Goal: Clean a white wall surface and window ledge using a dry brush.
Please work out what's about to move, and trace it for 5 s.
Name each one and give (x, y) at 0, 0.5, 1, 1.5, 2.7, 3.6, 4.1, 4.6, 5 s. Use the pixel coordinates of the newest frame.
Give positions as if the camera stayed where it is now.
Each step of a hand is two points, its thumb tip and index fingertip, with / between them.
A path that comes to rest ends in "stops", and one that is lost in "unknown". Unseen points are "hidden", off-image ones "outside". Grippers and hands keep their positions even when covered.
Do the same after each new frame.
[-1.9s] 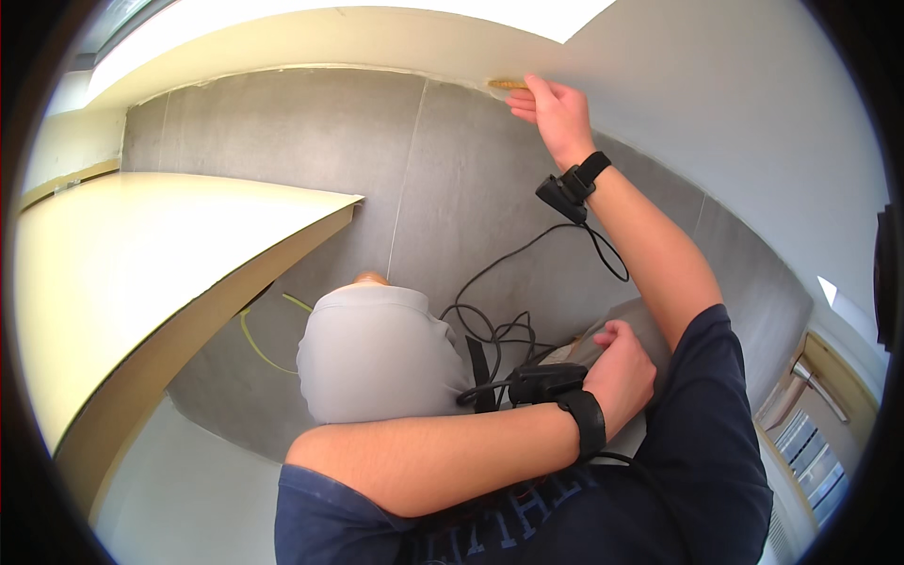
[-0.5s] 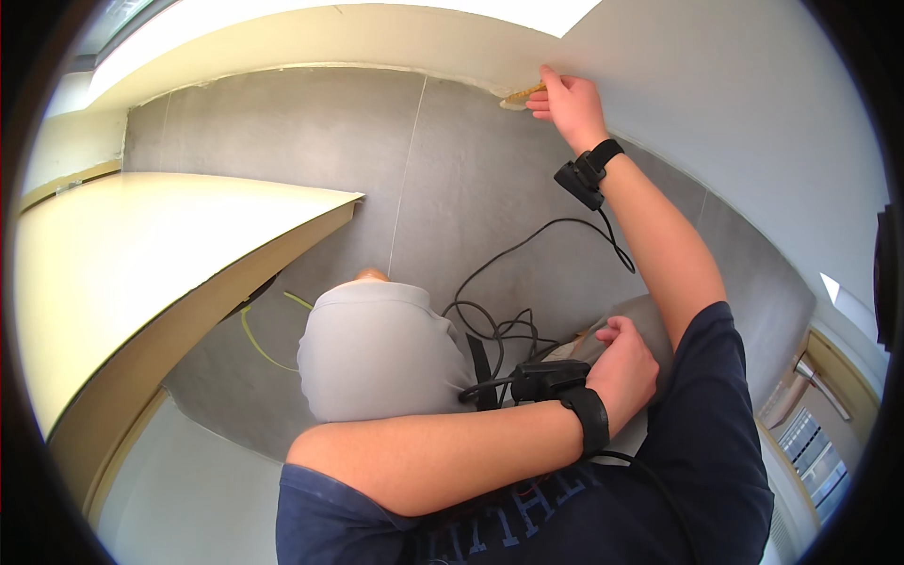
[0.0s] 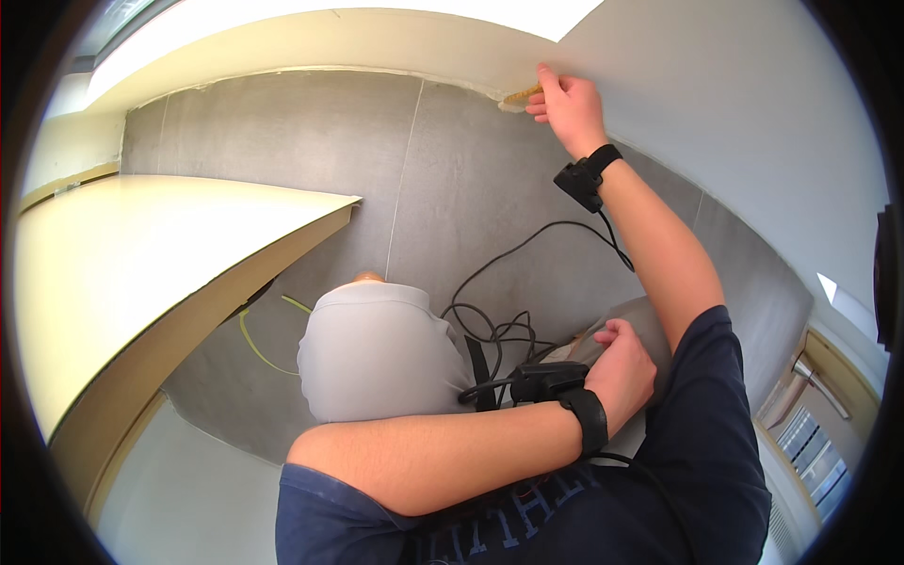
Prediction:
flat wooden brush with white bristles: (524, 95) (524, 90) (525, 114) (524, 105) (504, 127) (526, 149) (585, 99) (670, 164) (713, 207)
right hand: (538, 62)/(534, 87) (542, 63)/(536, 83) (542, 80)/(539, 106) (578, 79)/(563, 89) (586, 163)/(555, 140) (568, 170)/(578, 184) (620, 137)/(618, 157) (688, 197)/(677, 218) (717, 245)/(715, 253)

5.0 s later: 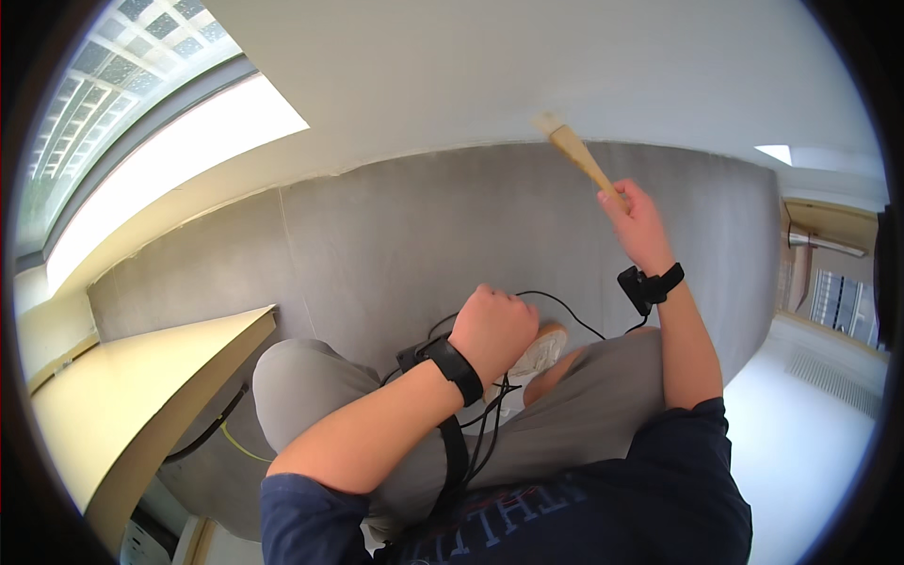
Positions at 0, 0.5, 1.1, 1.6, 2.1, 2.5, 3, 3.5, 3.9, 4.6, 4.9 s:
flat wooden brush with white bristles: (581, 157) (473, 161) (470, 153) (479, 158) (487, 156) (491, 155) (481, 170) stops
left hand: (513, 329)/(509, 323) (499, 195)/(478, 195) (487, 180)/(493, 186) (497, 184)/(502, 191) (500, 243)/(477, 246) (395, 169)/(391, 147) (395, 171)/(394, 164) (398, 169)/(391, 169) (400, 171)/(390, 165) (398, 170)/(393, 169) (396, 168)/(389, 173)
right hand: (601, 191)/(608, 198) (518, 203)/(528, 196) (509, 208)/(518, 199) (515, 207)/(526, 198) (527, 194)/(540, 188) (530, 192)/(545, 184) (526, 197)/(540, 190) stops

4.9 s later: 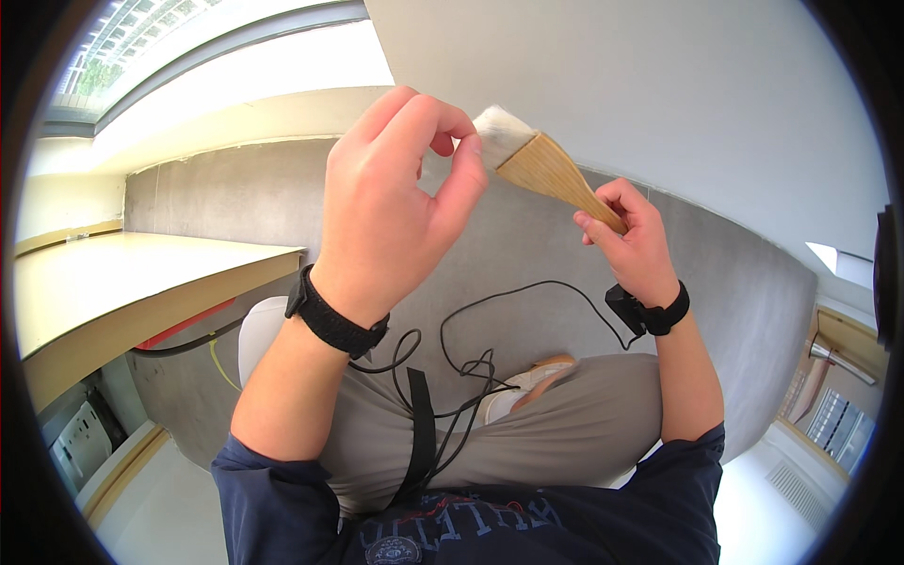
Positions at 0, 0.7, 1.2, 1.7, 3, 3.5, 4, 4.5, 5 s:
flat wooden brush with white bristles: (547, 168) (541, 173) (569, 151) (514, 156) (403, 193) (444, 179) (417, 182) (363, 219) (414, 223)
left hand: (466, 139)/(457, 140) (421, 117)/(424, 86) (458, 92)/(451, 95) (581, 235)/(572, 218) (597, 368)/(591, 371) (589, 395)/(586, 383) (589, 387)/(584, 376) (592, 394)/(594, 379) (605, 392)/(602, 384)
right hand: (581, 215)/(595, 212) (584, 215)/(600, 212) (591, 199)/(603, 201) (586, 202)/(586, 199) (445, 197)/(431, 187) (470, 170)/(468, 165) (445, 175)/(444, 171) (391, 208)/(386, 208) (442, 211)/(442, 205)

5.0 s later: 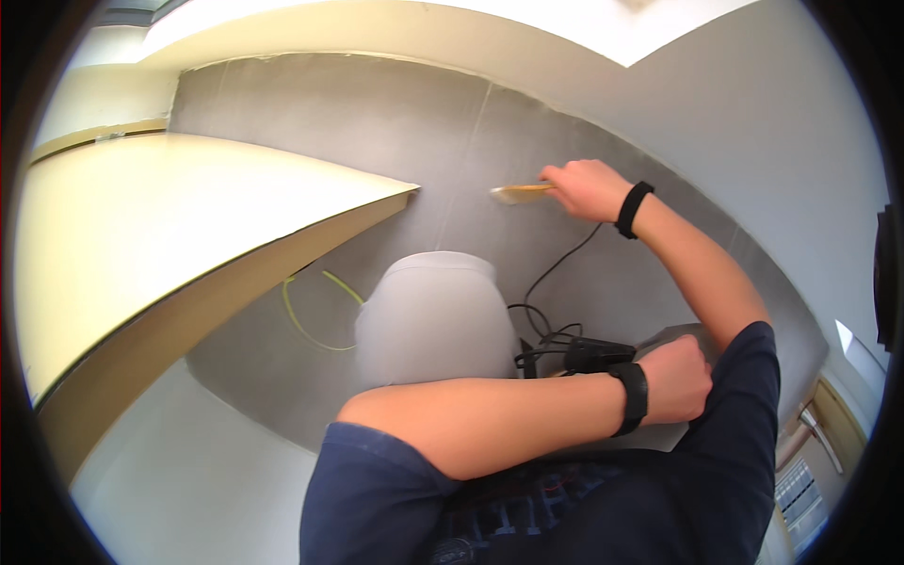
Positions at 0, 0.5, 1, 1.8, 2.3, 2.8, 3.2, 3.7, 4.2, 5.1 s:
flat wooden brush with white bristles: (525, 191) (606, 143) (580, 182) (557, 146) (524, 158) (544, 177) (607, 199) (609, 187) (646, 176) (729, 226)
left hand: (676, 392)/(673, 385) (667, 387)/(666, 379) (656, 394)/(654, 387) (655, 391)/(648, 389) (658, 392)/(650, 394) (657, 385)/(650, 387) (643, 374)/(636, 376) (647, 379)/(641, 377) (640, 380)/(641, 378) (618, 362)/(621, 361)
right hand: (557, 187)/(557, 181) (633, 156)/(639, 156) (608, 181)/(609, 179) (584, 141)/(580, 132) (549, 146)/(545, 145) (554, 167)/(555, 163) (625, 174)/(622, 175) (618, 176)/(615, 171) (653, 192)/(648, 182) (724, 234)/(723, 229)

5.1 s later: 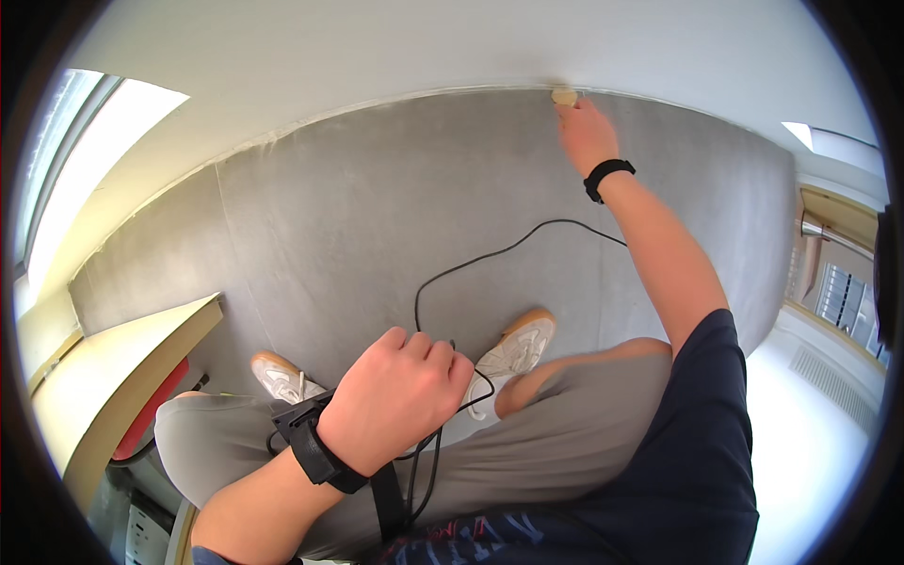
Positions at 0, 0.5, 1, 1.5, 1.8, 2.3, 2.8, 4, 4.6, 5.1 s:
flat wooden brush with white bristles: (566, 99) (443, 118) (632, 120) (430, 99) (386, 117) (381, 120) (377, 122) (342, 120) (331, 125) (343, 128)
left hand: (434, 376)/(428, 376) (434, 380)/(432, 379) (410, 407)/(413, 387) (433, 443)/(441, 419) (433, 475)/(436, 450) (410, 511)/(403, 475) (408, 516)/(397, 481) (417, 514)/(405, 478) (421, 514)/(407, 481) (437, 510)/(422, 481)
right hand: (565, 112)/(563, 106) (463, 140)/(452, 130) (629, 124)/(632, 116) (428, 129)/(437, 125) (397, 125)/(402, 114) (401, 115)/(421, 115) (381, 111)/(406, 116) (346, 111)/(378, 118) (341, 117)/(365, 128) (348, 123)/(375, 124)

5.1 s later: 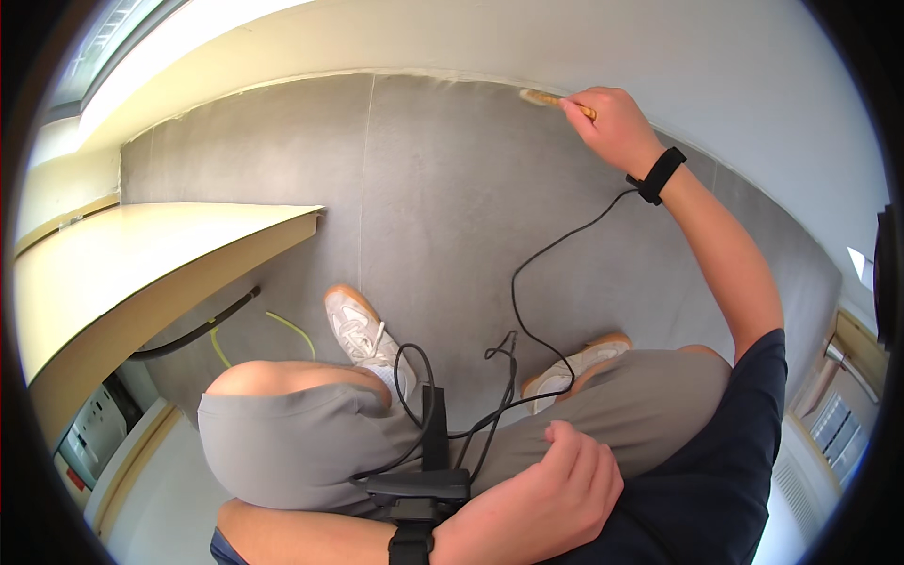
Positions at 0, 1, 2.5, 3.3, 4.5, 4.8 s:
flat wooden brush with white bristles: (551, 100) (467, 103) (496, 94) (471, 103) (568, 27) (526, 33)
left hand: (598, 488)/(589, 459) (588, 460)/(580, 441) (591, 457)/(585, 438) (628, 482)/(638, 450) (608, 441)/(613, 424) (605, 436)/(607, 422)
right hand: (562, 99)/(579, 112) (500, 97)/(493, 99) (538, 100)/(534, 94) (516, 115)/(499, 97) (641, 105)/(628, 72) (654, 95)/(633, 63)

